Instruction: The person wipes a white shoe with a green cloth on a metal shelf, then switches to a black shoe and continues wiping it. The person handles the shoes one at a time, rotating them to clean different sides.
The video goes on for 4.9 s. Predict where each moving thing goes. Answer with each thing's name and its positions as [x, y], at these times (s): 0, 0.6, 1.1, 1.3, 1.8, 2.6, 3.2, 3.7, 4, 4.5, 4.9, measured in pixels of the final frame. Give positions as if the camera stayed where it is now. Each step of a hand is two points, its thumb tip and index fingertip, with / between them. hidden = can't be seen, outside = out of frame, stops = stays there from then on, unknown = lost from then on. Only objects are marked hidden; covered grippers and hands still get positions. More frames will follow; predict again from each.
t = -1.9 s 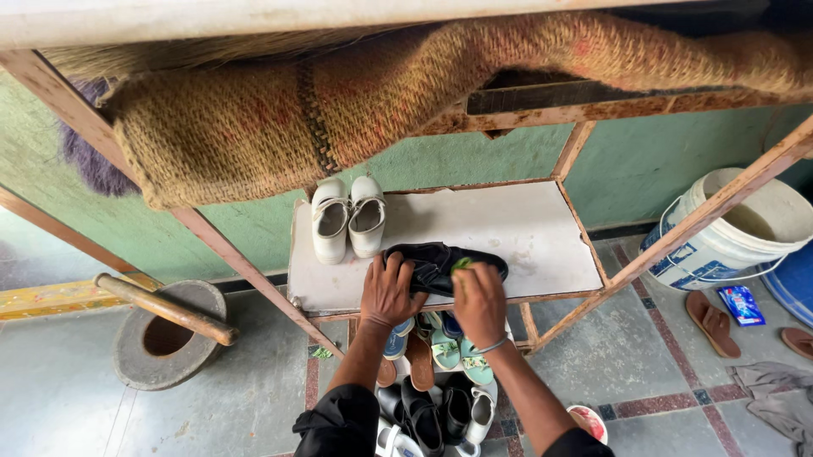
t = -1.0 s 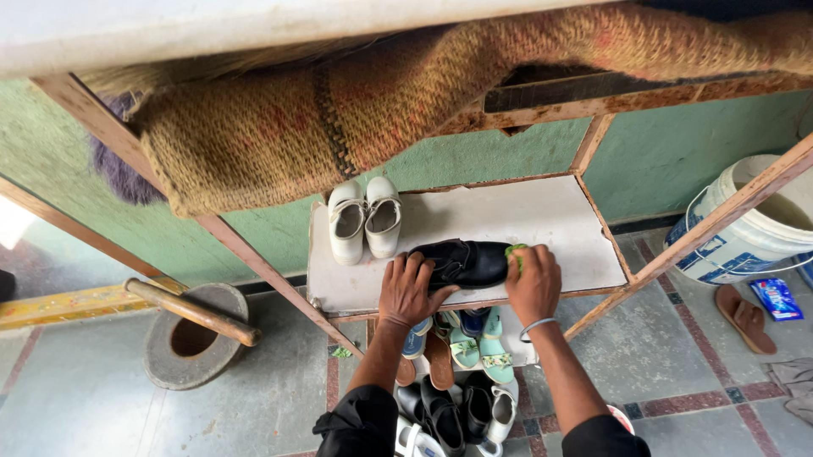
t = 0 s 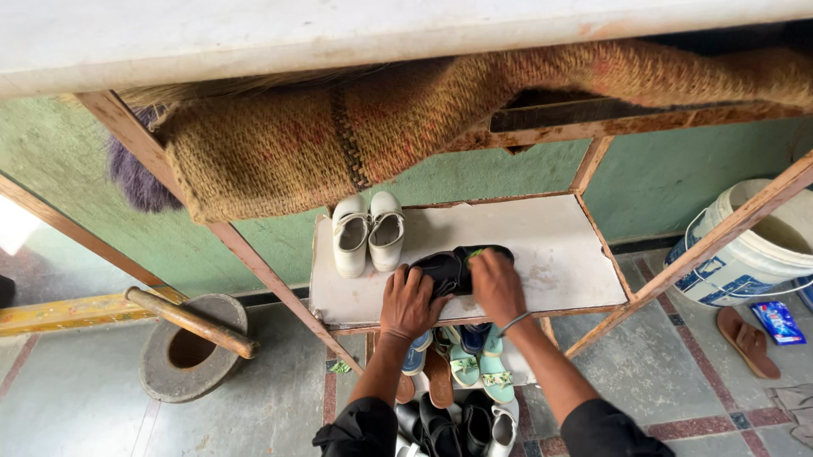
green cloth: [476, 255] [488, 273] [500, 262] [510, 263] [518, 255] [517, 258] [520, 259] [505, 240] [513, 252] [504, 258] [462, 237]
left hand: [449, 298]/[428, 284] [449, 296]/[426, 284] [450, 295]/[425, 288] [447, 293]/[432, 285] [446, 323]/[449, 304] [447, 306]/[423, 263] stops
right hand: [482, 262]/[481, 260] [493, 280]/[494, 276] [495, 266]/[498, 262] [509, 261]/[514, 256] [516, 257]/[526, 237] [512, 261]/[523, 245] [524, 251]/[529, 244] [504, 246]/[502, 238] [514, 258]/[512, 248] [502, 259]/[506, 250] [458, 254]/[457, 251]

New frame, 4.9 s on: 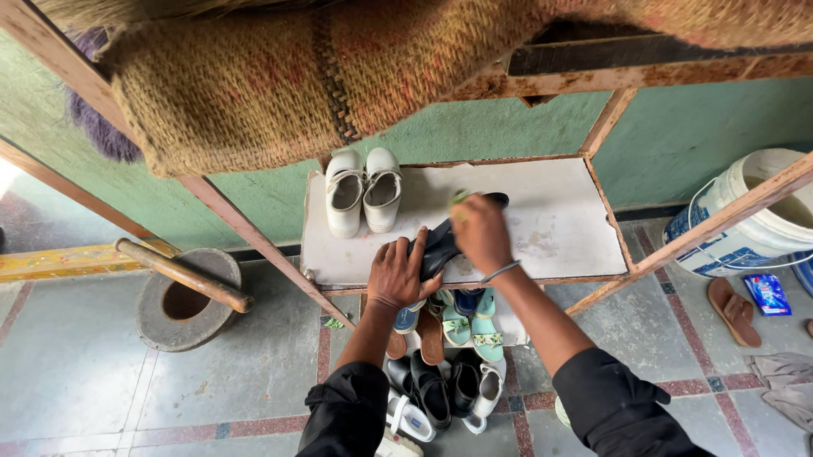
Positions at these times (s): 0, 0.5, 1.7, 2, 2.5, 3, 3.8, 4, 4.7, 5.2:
black leather shoe: [445, 237] [454, 230] [442, 238] [443, 239] [453, 233] [442, 243] [465, 216] [451, 231] [444, 234] [445, 235]
green cloth: [460, 199] [515, 187] [465, 215] [472, 212] [469, 201] [455, 226] [446, 218] [462, 206] [447, 218] [452, 216]
right hand: [455, 217]/[454, 214] [515, 185]/[516, 182] [479, 207]/[469, 200] [461, 219]/[473, 203] [476, 218]/[464, 206] [455, 229]/[449, 211] [454, 242]/[445, 221] [472, 221]/[463, 210] [457, 235]/[449, 226] [463, 228]/[452, 199]

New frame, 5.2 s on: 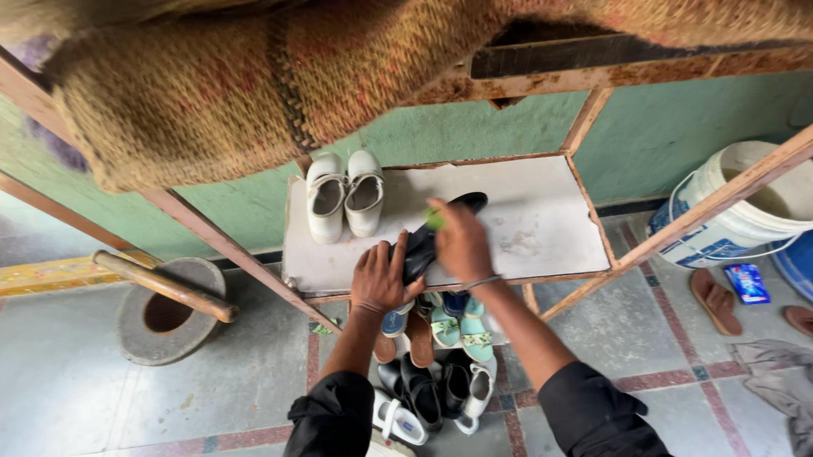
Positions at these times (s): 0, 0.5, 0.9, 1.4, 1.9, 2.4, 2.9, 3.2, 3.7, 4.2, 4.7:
black leather shoe: [428, 239] [439, 229] [437, 231] [434, 233] [435, 221] [439, 225] [441, 224] [439, 228] [437, 232] [435, 233] [446, 247]
green cloth: [434, 220] [494, 196] [493, 207] [475, 213] [414, 231] [409, 240] [413, 233] [493, 191] [515, 201] [413, 245] [410, 250]
right hand: [445, 232]/[434, 203] [496, 203]/[502, 165] [501, 209]/[501, 181] [483, 222]/[482, 206] [438, 240]/[422, 231] [429, 254]/[416, 245] [427, 255]/[420, 247] [499, 196]/[487, 189] [517, 201]/[509, 192] [433, 240]/[431, 213] [437, 256]/[459, 225]

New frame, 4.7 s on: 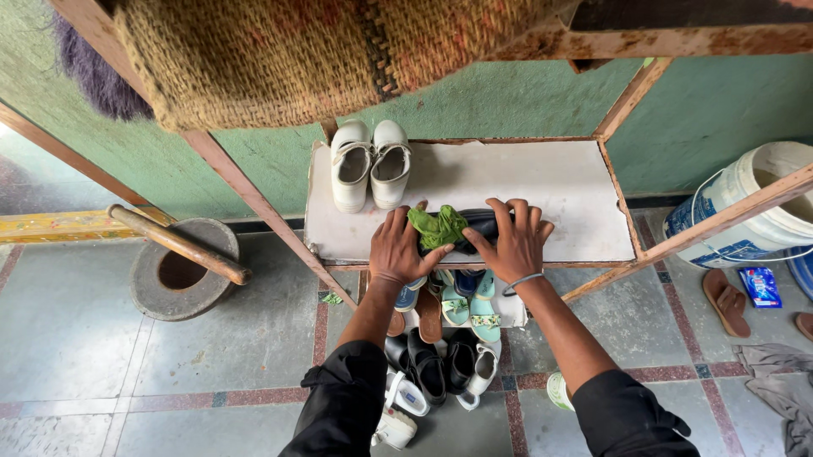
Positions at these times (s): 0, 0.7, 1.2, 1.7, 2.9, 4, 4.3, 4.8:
green cloth: [438, 227] [444, 224] [449, 215] [456, 221] [467, 236] [448, 229] [458, 202] [467, 212]
left hand: [450, 246]/[420, 201] [436, 240]/[447, 207] [433, 226]/[441, 201] [450, 254]/[461, 220] [458, 250]/[461, 237] [449, 248]/[450, 229] [454, 217]/[458, 204] [463, 228]/[463, 222]
right hand: [464, 235]/[489, 204] [464, 234]/[495, 211] [468, 232]/[498, 212] [473, 229]/[498, 209] [479, 223]/[500, 205] [496, 229]/[498, 198] stops

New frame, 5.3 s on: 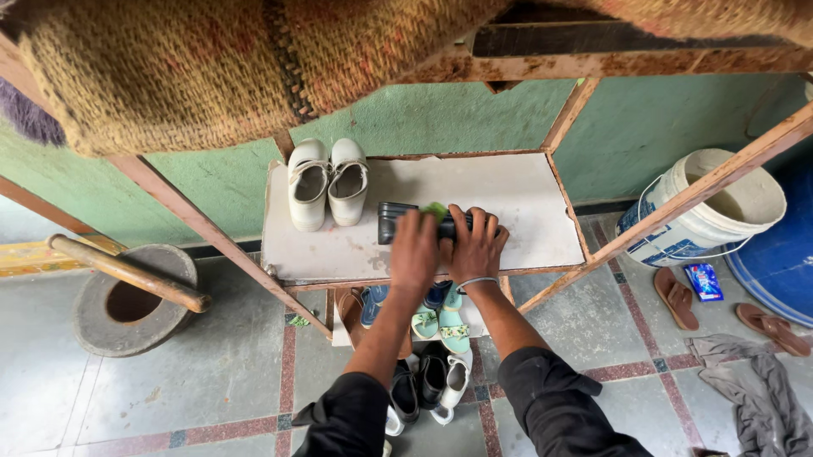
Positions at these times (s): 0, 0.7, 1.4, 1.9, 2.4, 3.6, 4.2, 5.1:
black leather shoe: [443, 227] [440, 224] [434, 226] [436, 218] [425, 253] [434, 204] [439, 202] [437, 197]
green cloth: [434, 212] [427, 218] [399, 237] [374, 233] [386, 241] hidden [407, 217] [431, 241]
left hand: [438, 241]/[431, 222] [418, 238]/[421, 226] [391, 247]/[391, 238] [379, 239]/[373, 230] [375, 230]/[376, 213] [419, 227]/[403, 211] [411, 224]/[406, 208] [418, 250]/[425, 242]
right hand: [447, 243]/[454, 209] [445, 242]/[453, 208] [447, 239]/[454, 208] [450, 232]/[453, 203] [446, 230]/[452, 210] [422, 265]/[437, 209] [428, 251]/[444, 203] [426, 250]/[439, 202]

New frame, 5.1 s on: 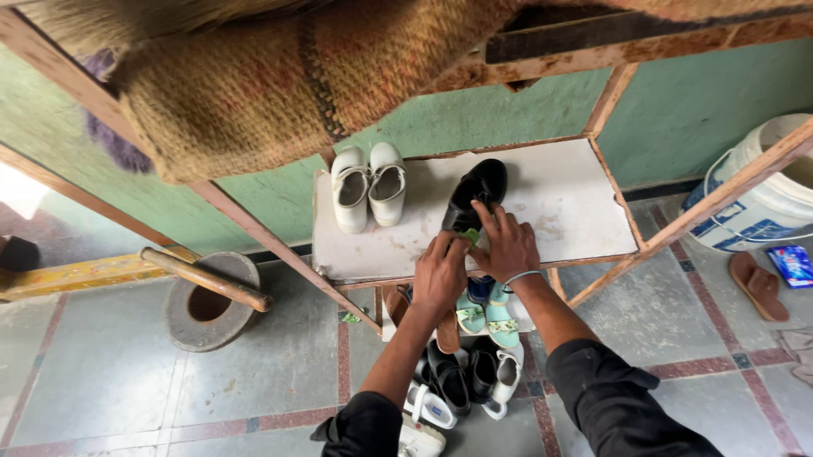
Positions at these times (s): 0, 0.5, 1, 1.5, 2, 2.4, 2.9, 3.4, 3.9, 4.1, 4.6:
green cloth: [470, 237] [465, 246] [458, 241] [464, 230] [459, 228] [457, 215] [432, 221] [450, 235] [457, 222] [452, 228] [466, 225]
left hand: [458, 248]/[464, 239] [455, 242]/[454, 238] [449, 242]/[449, 237] [464, 247]/[466, 237] [459, 246]/[464, 233] [473, 245]/[470, 214] [434, 237]/[435, 225] [443, 242]/[438, 217] [443, 227]/[437, 226] [444, 230]/[442, 230] [448, 244]/[440, 196]
right hand: [467, 247]/[477, 198] [467, 249]/[472, 200] [470, 248]/[471, 200] [480, 250]/[469, 201] [479, 252]/[471, 202] [484, 250]/[470, 200] [476, 251]/[471, 202] [475, 249]/[472, 199] [460, 254]/[476, 221] [451, 255]/[461, 223] [474, 220]/[481, 208]

